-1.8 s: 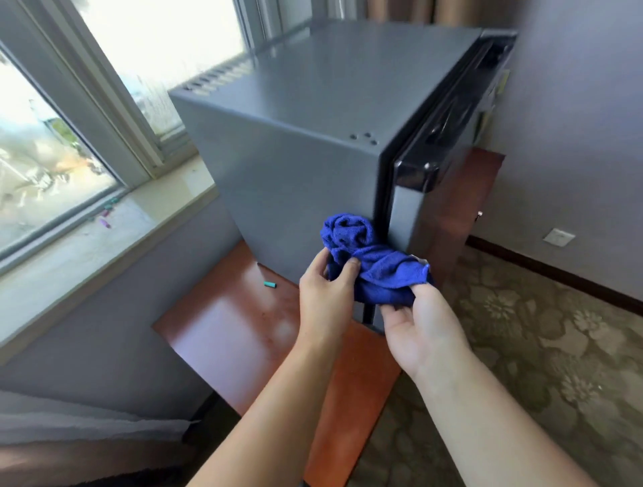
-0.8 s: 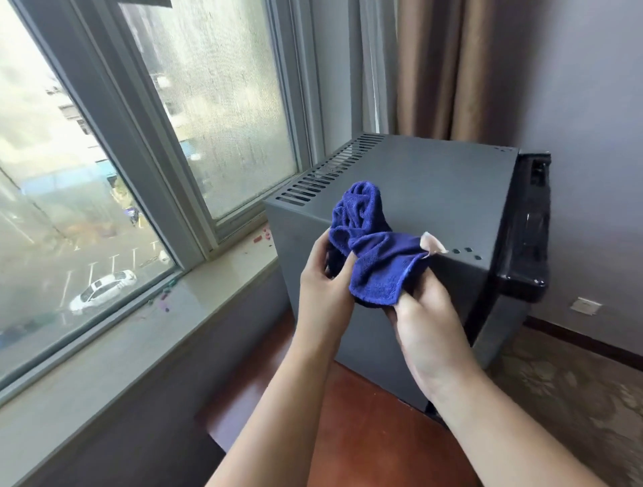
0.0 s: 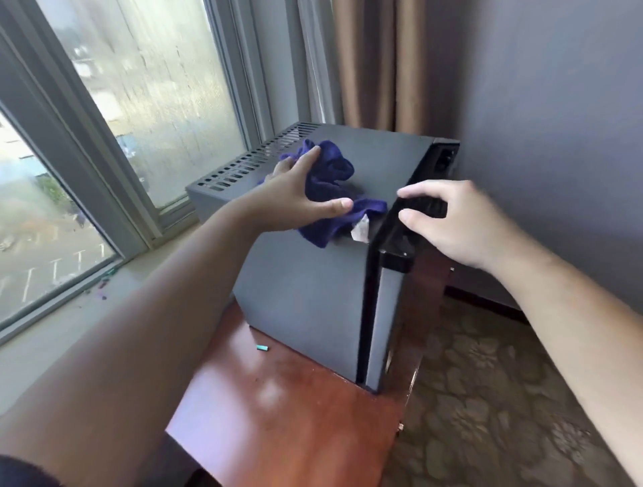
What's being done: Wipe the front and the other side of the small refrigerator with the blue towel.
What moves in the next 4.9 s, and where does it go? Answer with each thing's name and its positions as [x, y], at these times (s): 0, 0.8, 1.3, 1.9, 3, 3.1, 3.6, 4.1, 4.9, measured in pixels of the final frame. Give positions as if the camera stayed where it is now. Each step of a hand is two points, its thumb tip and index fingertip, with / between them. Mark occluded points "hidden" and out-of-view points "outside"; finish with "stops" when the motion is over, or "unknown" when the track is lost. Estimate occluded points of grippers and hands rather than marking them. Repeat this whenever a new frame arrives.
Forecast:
blue towel: [327, 193] [371, 273] [339, 380] [388, 404] [513, 321] [494, 320] [436, 291] [455, 265] [458, 184]
left hand: [351, 205]/[317, 154] [386, 294]/[365, 275] [339, 371]/[316, 369] [383, 395]/[366, 387] [498, 321]/[493, 314] [475, 322]/[473, 318] [430, 288]/[423, 288] [444, 250]/[442, 267] [460, 178]/[445, 181]
right hand: [402, 215]/[396, 195] [509, 320]/[495, 308] [443, 376]/[434, 369] [463, 374]/[455, 370] [523, 324]/[495, 300] [508, 315]/[485, 295] [475, 276]/[465, 277] [479, 228]/[460, 235] [448, 184]/[439, 182]

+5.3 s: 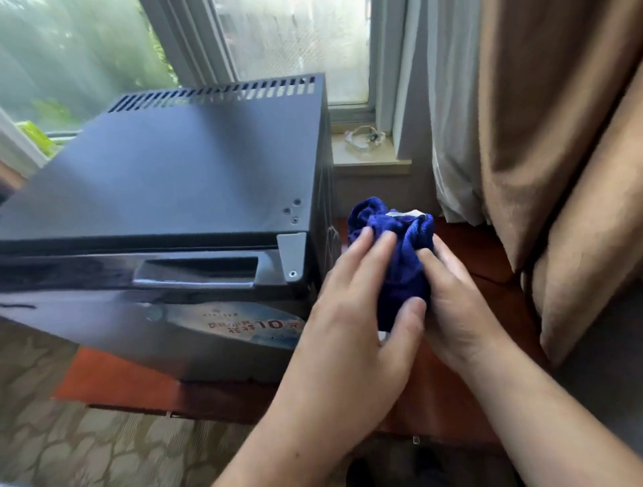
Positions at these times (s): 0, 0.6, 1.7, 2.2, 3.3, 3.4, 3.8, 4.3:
blue towel: [397, 256] [375, 243] [345, 124] [352, 144] [354, 268] [350, 263] [344, 255] [349, 260]
left hand: [417, 303]/[395, 234] [396, 271]/[399, 178] [339, 109]/[347, 93] [345, 136]/[343, 128] [379, 313]/[385, 314] [390, 322]/[370, 325] [406, 367]/[360, 333] [397, 360]/[365, 333]
right hand: [402, 252]/[386, 231] [337, 248]/[339, 211] [345, 120]/[345, 108] [346, 152]/[345, 137] [362, 257]/[349, 253] [353, 246]/[347, 245] [340, 247]/[344, 237] [345, 252]/[345, 244]

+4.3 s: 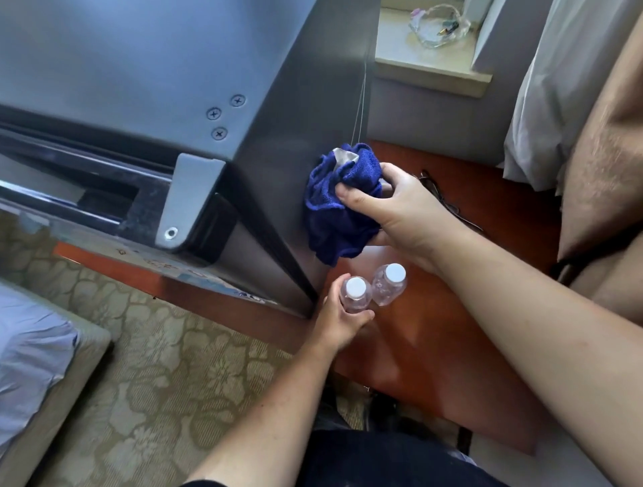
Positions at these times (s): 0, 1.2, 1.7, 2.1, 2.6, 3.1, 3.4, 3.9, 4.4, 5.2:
blue towel: [342, 203] [328, 220] [334, 248] [334, 258] [336, 258] [359, 120] [367, 70] [357, 181] [385, 204] [384, 146]
clear water bottle with white cap: [355, 295] hidden [396, 289] stops
left hand: [375, 320]/[353, 281] [378, 303]/[368, 285] [335, 284]/[342, 281] [330, 281]/[341, 282] [334, 281]/[347, 280] [356, 162]/[385, 158] [372, 125]/[386, 120] [396, 228]/[385, 225] [355, 238]/[411, 163] [369, 155]/[372, 126]
right hand: [336, 192]/[345, 179] [329, 221]/[334, 201] [324, 251]/[332, 231] [336, 277]/[332, 260] [337, 274]/[333, 259] [356, 132]/[363, 87] [355, 85]/[373, 63] [345, 182]/[348, 170] [353, 211]/[349, 166] [480, 175]/[468, 145]

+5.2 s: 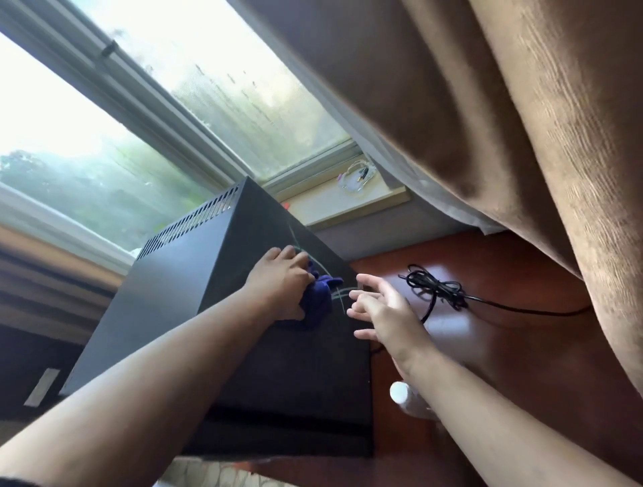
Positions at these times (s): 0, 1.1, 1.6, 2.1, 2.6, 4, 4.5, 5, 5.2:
blue towel: [316, 296] [373, 320] [329, 271] [346, 295] [377, 328] [330, 256] [231, 254] [112, 348] [82, 380]
left hand: [303, 311]/[306, 286] [354, 329]/[359, 306] [314, 282]/[314, 260] [332, 300]/[332, 297] [365, 320]/[365, 309] [311, 259]/[314, 251] [221, 272]/[221, 251] [129, 364]/[116, 359] [95, 395]/[82, 390]
right hand: [355, 303]/[352, 279] [425, 275]/[424, 256] [381, 269]/[374, 249] [404, 288]/[394, 269] [426, 288]/[420, 271] [376, 278]/[366, 264] [226, 279]/[219, 234] [104, 375]/[117, 324] [82, 399]/[86, 354]

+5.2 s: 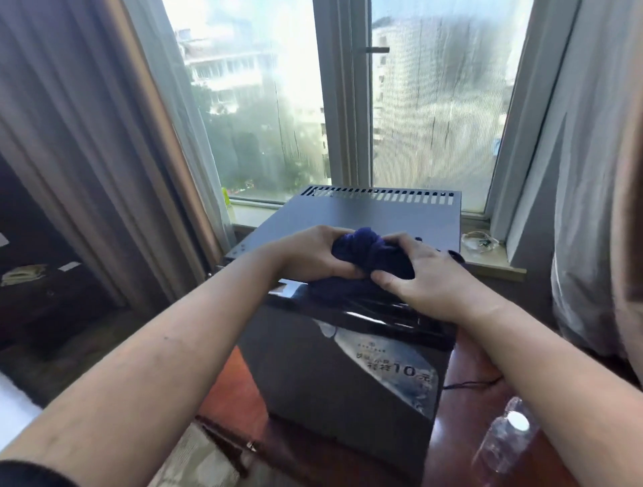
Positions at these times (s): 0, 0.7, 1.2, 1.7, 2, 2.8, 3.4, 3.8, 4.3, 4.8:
blue towel: [369, 256] [311, 245] [308, 216] [313, 209] [296, 229] [262, 363] [278, 352] [222, 336] [207, 333] [264, 380]
left hand: [361, 274]/[367, 263] [302, 257]/[309, 247] [303, 229]/[308, 220] [304, 219]/[310, 212] [280, 239]/[291, 230] [233, 378]/[243, 349] [247, 330]/[267, 344] [205, 319]/[216, 328] [188, 320]/[212, 333] [244, 365]/[265, 385]
right hand: [375, 270]/[379, 239] [320, 258]/[321, 235] [320, 230]/[320, 211] [315, 224]/[325, 210] [287, 244]/[304, 232] [225, 374]/[265, 353] [241, 317]/[289, 320] [196, 314]/[233, 303] [171, 329]/[212, 310] [186, 376]/[281, 363]

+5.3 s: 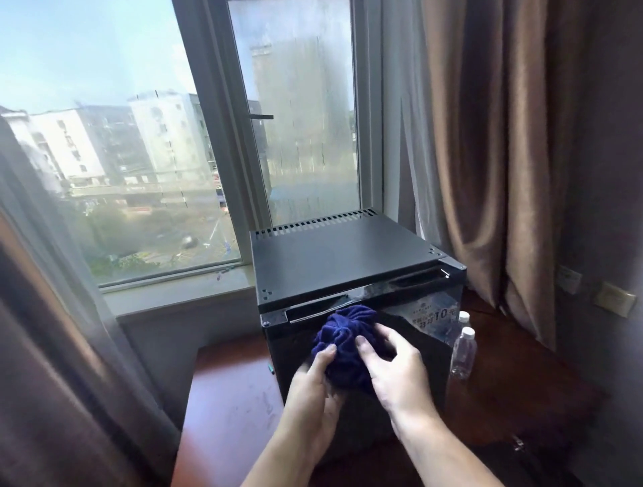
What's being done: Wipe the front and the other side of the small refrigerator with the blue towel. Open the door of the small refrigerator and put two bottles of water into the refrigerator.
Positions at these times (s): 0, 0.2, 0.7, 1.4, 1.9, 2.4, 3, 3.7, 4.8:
blue towel: [349, 344] [305, 359] [306, 317] [217, 408] [223, 429] [239, 451] stops
dark mini refrigerator door: [377, 351] [377, 351] [377, 351] [377, 351] [377, 351] [377, 351] [377, 351] [465, 454] [566, 473]
left hand: [337, 355]/[345, 345] [291, 368]/[303, 360] [307, 340]/[288, 314] [231, 411]/[219, 393] [212, 428]/[217, 398] [241, 357]/[247, 332] [274, 339]/[275, 316] outside [617, 320]/[587, 319]
right hand: [351, 339]/[362, 327] [309, 361]/[319, 342] [313, 359]/[317, 316] [241, 420]/[231, 393] [233, 423]/[228, 410] [263, 336]/[263, 320] [295, 365]/[292, 325] [472, 386]/[455, 378] outside

